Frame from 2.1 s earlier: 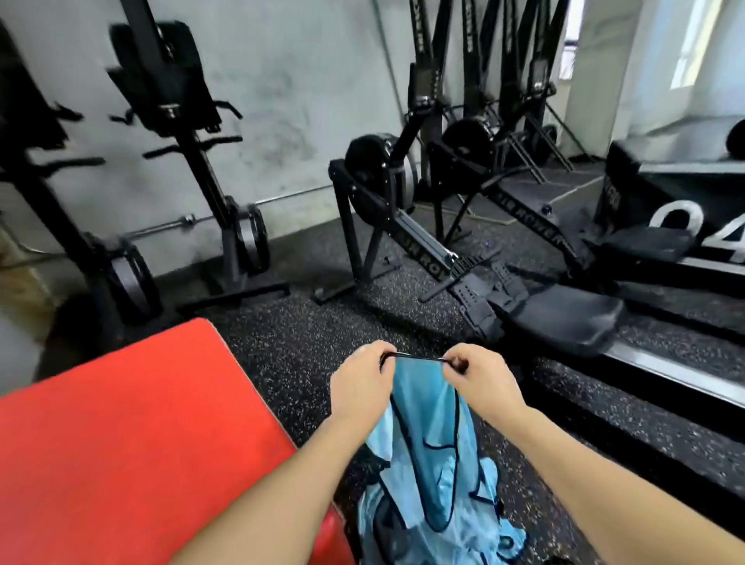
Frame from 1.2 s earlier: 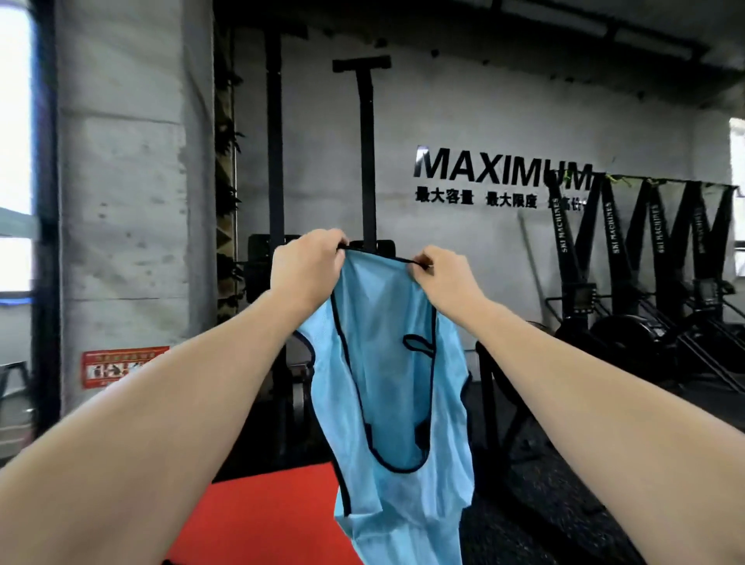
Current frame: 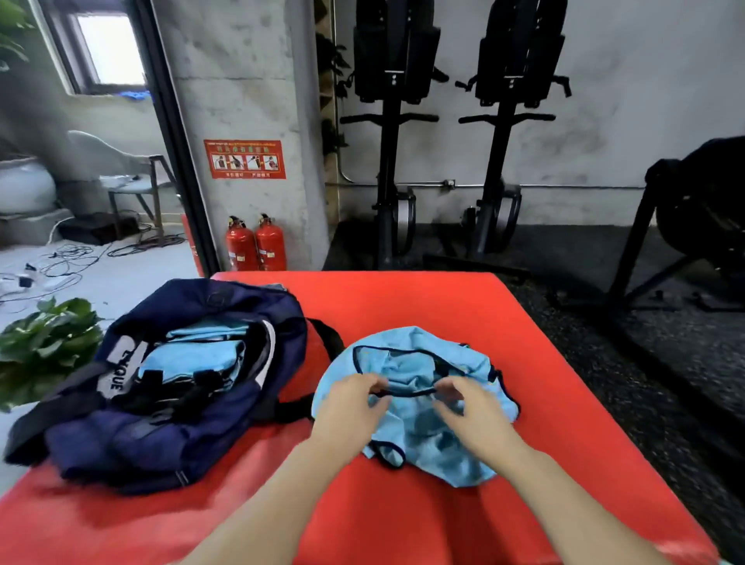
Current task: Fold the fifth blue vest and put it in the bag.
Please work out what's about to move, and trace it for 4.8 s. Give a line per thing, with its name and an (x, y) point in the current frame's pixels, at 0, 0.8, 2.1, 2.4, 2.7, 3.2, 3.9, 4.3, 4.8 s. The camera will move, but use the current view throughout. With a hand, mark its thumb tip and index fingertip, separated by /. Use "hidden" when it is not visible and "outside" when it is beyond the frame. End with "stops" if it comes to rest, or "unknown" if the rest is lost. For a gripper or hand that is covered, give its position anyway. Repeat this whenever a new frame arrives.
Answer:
light blue sports vest with black trim: (413, 402) (413, 398) (399, 399) (400, 397) (404, 399) (421, 370) (388, 385) (408, 384) (417, 394)
left hand: (389, 397)/(390, 384) (375, 419)/(391, 390) (360, 331)/(359, 328) (348, 346)/(362, 339) (403, 373)/(408, 368) (415, 347)/(412, 352) (397, 343)/(399, 350) (454, 383)/(439, 354) (419, 370)/(431, 348)
right hand: (436, 408)/(431, 393) (446, 470)/(453, 459) (421, 403)/(420, 382) (433, 479)/(432, 444) (436, 434)/(432, 434) (475, 323)/(476, 319) (443, 393)/(419, 372) (444, 358)/(436, 346) (438, 365)/(438, 352)

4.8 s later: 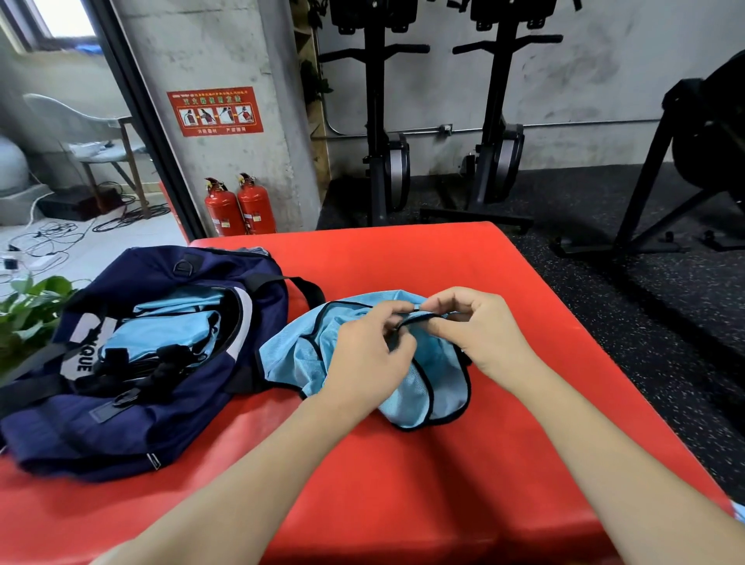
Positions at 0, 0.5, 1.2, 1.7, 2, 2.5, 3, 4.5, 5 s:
light blue sports vest with black trim: (402, 361) (408, 362) (400, 337) (400, 243) (398, 142) (408, 302) (401, 398) (409, 386) (408, 386)
left hand: (403, 335)/(416, 310) (401, 334)/(409, 301) (322, 274)/(324, 274) outside outside (261, 75)/(276, 81) (315, 314)/(319, 320) (377, 425)/(356, 388) (371, 375)/(373, 351)
right hand: (425, 328)/(424, 314) (426, 318)/(428, 307) (497, 292)/(496, 289) (607, 43)/(604, 33) outside (547, 109)/(554, 112) (510, 324)/(510, 333) (476, 421)/(480, 387) (428, 365)/(418, 339)

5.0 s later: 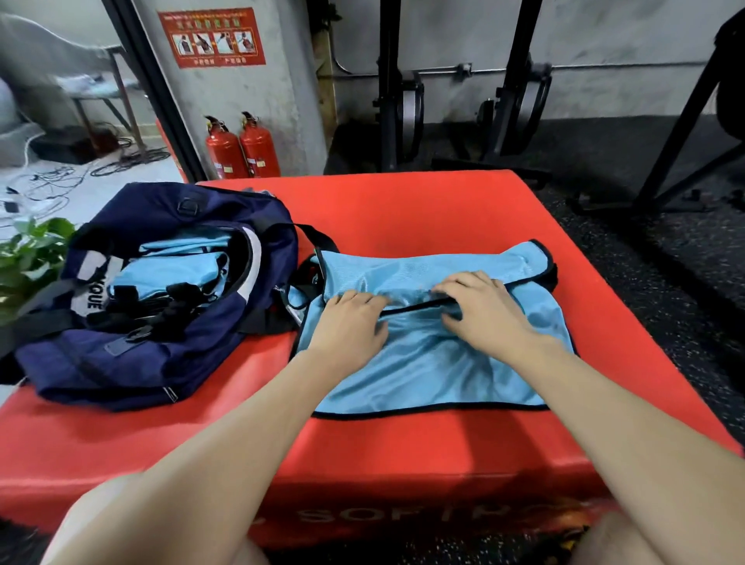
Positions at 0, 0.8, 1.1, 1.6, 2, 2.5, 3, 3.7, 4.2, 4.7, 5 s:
light blue sports vest with black trim: (421, 332) (425, 332) (436, 335) (433, 336) (433, 337) (433, 343) (430, 337) (433, 335) (440, 325) (511, 154) hidden
left hand: (384, 321)/(387, 297) (380, 298)/(377, 284) (440, 304)/(434, 278) (352, 287)/(369, 266) (311, 332)/(330, 337) (341, 420)/(338, 389) (357, 426)/(344, 402) (308, 366)/(319, 361) (275, 315)/(293, 308) unknown
right hand: (444, 312)/(434, 286) (464, 277)/(461, 276) (454, 290)/(450, 286) (525, 318)/(519, 309) (551, 333)/(525, 339) (533, 423)/(525, 396) (538, 393)/(544, 397) (525, 404)/(542, 390) (594, 348)/(600, 337) unknown

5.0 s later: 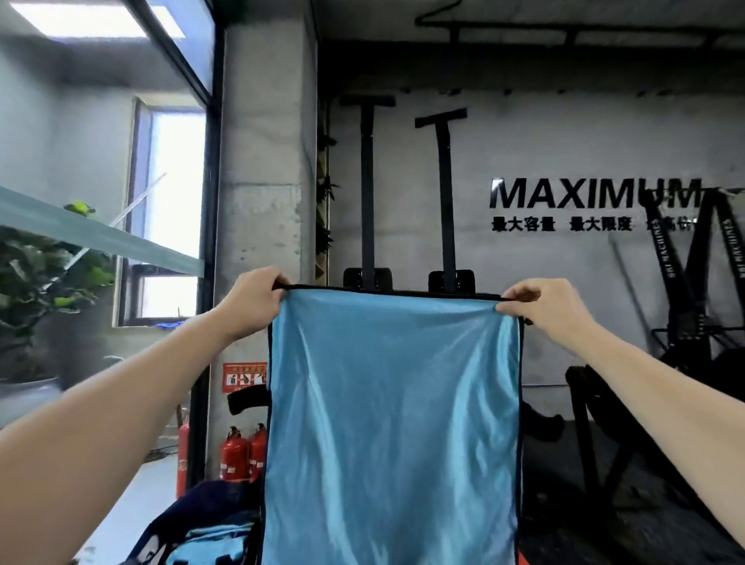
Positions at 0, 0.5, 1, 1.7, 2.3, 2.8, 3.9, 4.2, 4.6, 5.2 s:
light blue sports vest with black trim: (393, 443) (404, 424) (408, 441) (386, 372) (401, 468) outside outside outside stops
left hand: (282, 289)/(286, 289) (279, 282)/(296, 269) (291, 332)/(314, 337) (321, 300)/(333, 298) (319, 475)/(337, 463) outside (343, 534)/(339, 526) (342, 541)/(347, 519) (338, 543)/(345, 516) (343, 544)/(349, 533)
right hand: (495, 310)/(503, 305) (513, 301)/(526, 286) (499, 345)/(499, 340) (445, 303)/(448, 304) (486, 486)/(496, 484) outside (372, 561)/(379, 555) (371, 525)/(371, 534) (391, 501)/(375, 517) (374, 520)/(375, 530)

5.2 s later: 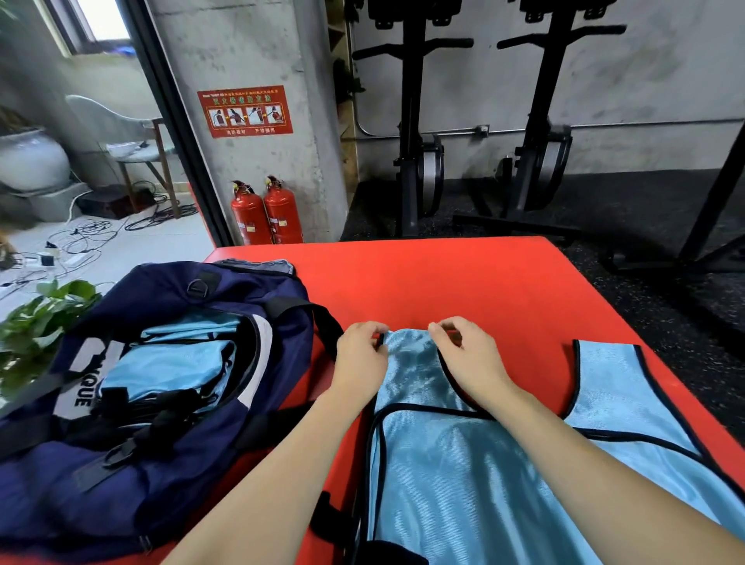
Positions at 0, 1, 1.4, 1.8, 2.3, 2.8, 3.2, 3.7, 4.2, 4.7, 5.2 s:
light blue sports vest with black trim: (512, 472) (546, 526) (543, 520) (561, 530) (539, 482) (525, 459) (527, 453) (527, 456) (538, 453) (558, 453) (565, 462)
left hand: (380, 345)/(389, 331) (426, 446)/(417, 381) (408, 429)/(418, 405) (412, 397)/(427, 376) (388, 377)/(391, 343) (390, 364)/(384, 330) (388, 353)/(383, 323) (498, 483)/(461, 423) (455, 437)/(411, 376) (472, 380)/(456, 337) (496, 388)/(455, 346)
right hand: (431, 324)/(432, 334) (678, 503)/(672, 443) (674, 484)/(684, 443) (699, 456)/(710, 446) (652, 408)/(654, 393) (635, 384)/(642, 370) (642, 360)/(666, 342) (587, 471)/(572, 411) (602, 477)/(607, 416) (603, 467)/(627, 414) (630, 483)/(613, 405)

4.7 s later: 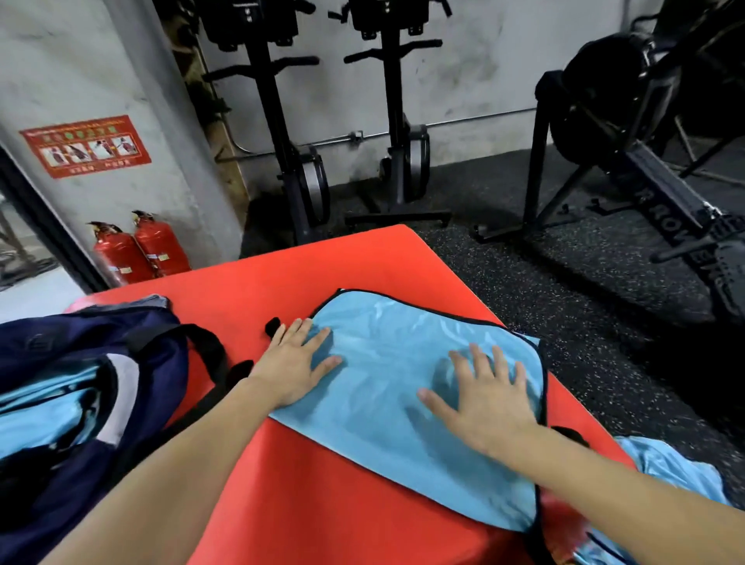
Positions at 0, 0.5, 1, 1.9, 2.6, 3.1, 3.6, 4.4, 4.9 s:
light blue sports vest with black trim: (407, 394) (415, 399) (406, 401) (395, 418) (392, 431) (395, 438) (402, 476) (407, 437) (409, 436)
left hand: (337, 356)/(325, 324) (356, 357)/(326, 332) (358, 344)/(352, 312) (370, 335)/(358, 307) outside/(370, 477) outside/(330, 564) outside (304, 385)/(302, 378) (305, 385)/(292, 364)
right hand: (423, 391)/(449, 347) (451, 397)/(442, 344) (422, 414)/(448, 361) (427, 449)/(442, 382) (503, 548)/(481, 468) (534, 535)/(515, 495) (566, 538)/(560, 533) (465, 353)/(476, 359) (452, 368)/(463, 350)

